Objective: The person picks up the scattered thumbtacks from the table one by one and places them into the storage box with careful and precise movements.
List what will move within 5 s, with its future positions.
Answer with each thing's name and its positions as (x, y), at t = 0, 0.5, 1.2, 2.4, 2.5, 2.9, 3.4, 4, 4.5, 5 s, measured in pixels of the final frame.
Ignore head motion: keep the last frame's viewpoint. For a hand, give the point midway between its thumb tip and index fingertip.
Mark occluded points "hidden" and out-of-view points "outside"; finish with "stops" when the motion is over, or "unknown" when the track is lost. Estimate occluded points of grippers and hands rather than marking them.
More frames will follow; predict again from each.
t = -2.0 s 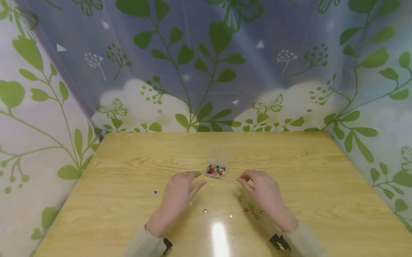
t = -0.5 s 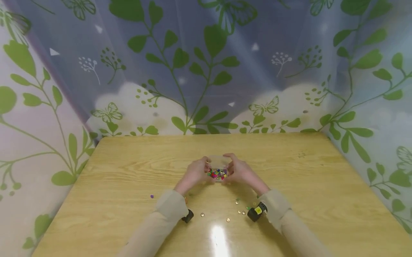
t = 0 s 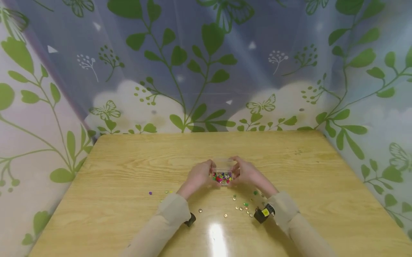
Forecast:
clear plastic thumbtack box: (222, 177) (219, 184) (216, 191) stops
gold thumbtack: hidden hidden hidden (264, 194) (264, 194) (264, 194) (261, 193) (226, 185) (219, 188) hidden
left hand: (218, 175) (214, 183) (213, 188) stops
right hand: (228, 170) (224, 177) (222, 184) (262, 189) (262, 192) (262, 192) (258, 189) (227, 183) (220, 185) (237, 171)

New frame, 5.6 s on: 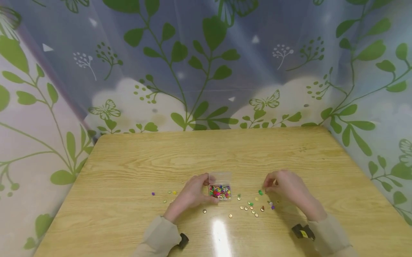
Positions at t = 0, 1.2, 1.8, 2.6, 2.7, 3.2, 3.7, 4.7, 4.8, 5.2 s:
small thumbtack: (265, 188) (245, 184) (223, 183) hidden hidden hidden hidden hidden hidden hidden
small thumbtack: hidden hidden hidden hidden hidden (275, 198) (276, 200) (245, 185) (239, 184) (224, 184)
right hand: (262, 186) (246, 182) (224, 182) (238, 178) (246, 177) (272, 195) (272, 196) (246, 184) (240, 183) (226, 183)

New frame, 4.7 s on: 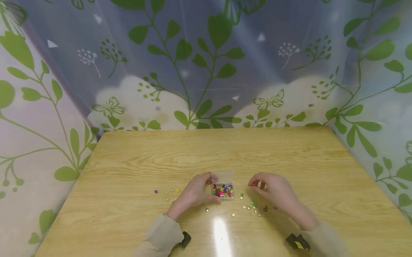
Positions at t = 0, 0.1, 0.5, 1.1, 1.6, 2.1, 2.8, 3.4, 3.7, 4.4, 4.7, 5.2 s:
small thumbtack: (248, 185) (242, 184) (227, 184) hidden hidden hidden hidden hidden hidden hidden hidden hidden
green thumbtack: (264, 193) (264, 193) (264, 193) (264, 193) (264, 193) (264, 193) (259, 185) (235, 181) (226, 183) hidden hidden hidden
right hand: (249, 184) (243, 183) (229, 182) (231, 180) (254, 175) (260, 187) (257, 182) (235, 180) (228, 182) (252, 180) (266, 188) (268, 201)

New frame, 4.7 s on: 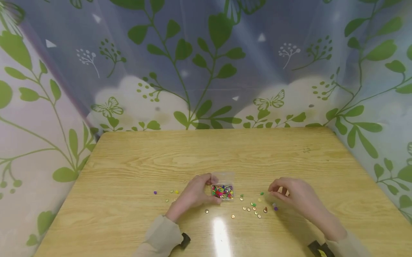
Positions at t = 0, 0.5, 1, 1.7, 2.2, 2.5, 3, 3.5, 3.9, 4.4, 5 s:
silver-white thumbtack: (274, 205) (272, 205) (271, 200) (241, 189) (232, 183) (230, 183) hidden hidden hidden hidden hidden
purple thumbtack: (276, 208) (276, 208) (276, 208) (276, 208) (276, 208) (276, 208) (276, 208) (276, 208) (277, 210) (278, 206) (261, 192)
right hand: (267, 190) (268, 202) (267, 196) (240, 187) (231, 182) (231, 181) (258, 183) (273, 207) (273, 207) (275, 203) (258, 189)

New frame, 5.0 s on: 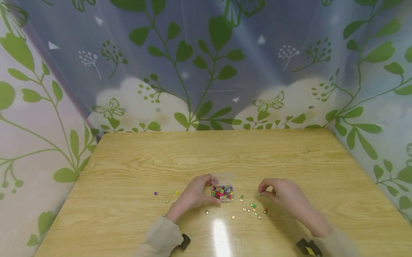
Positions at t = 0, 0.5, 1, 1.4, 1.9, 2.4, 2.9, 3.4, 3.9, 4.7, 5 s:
purple thumbtack: (261, 193) (236, 187) hidden hidden hidden hidden hidden hidden hidden hidden hidden
dark green thumbtack: (270, 205) (270, 205) (270, 205) (270, 205) (270, 205) (268, 203) (263, 193) (239, 186) (229, 183) hidden hidden
right hand: (258, 190) (235, 185) (233, 180) (254, 178) (265, 203) (265, 201) (260, 192) (238, 184) (230, 182) (257, 189) (257, 191)

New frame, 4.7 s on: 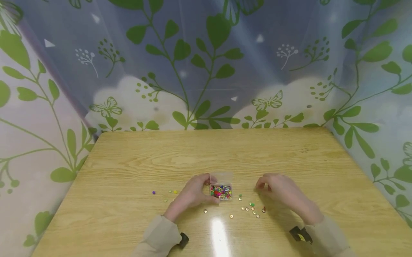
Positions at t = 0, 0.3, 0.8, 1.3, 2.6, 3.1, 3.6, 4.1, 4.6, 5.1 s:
green thumbtack: (259, 191) (257, 191) (241, 185) (229, 185) hidden hidden hidden hidden hidden hidden
yellow thumbtack: hidden hidden hidden hidden (256, 197) (246, 187) (228, 182) hidden hidden hidden
right hand: (255, 188) (255, 190) (242, 183) (229, 184) (254, 196) (246, 185) (229, 180) (229, 177) (256, 204) (255, 201)

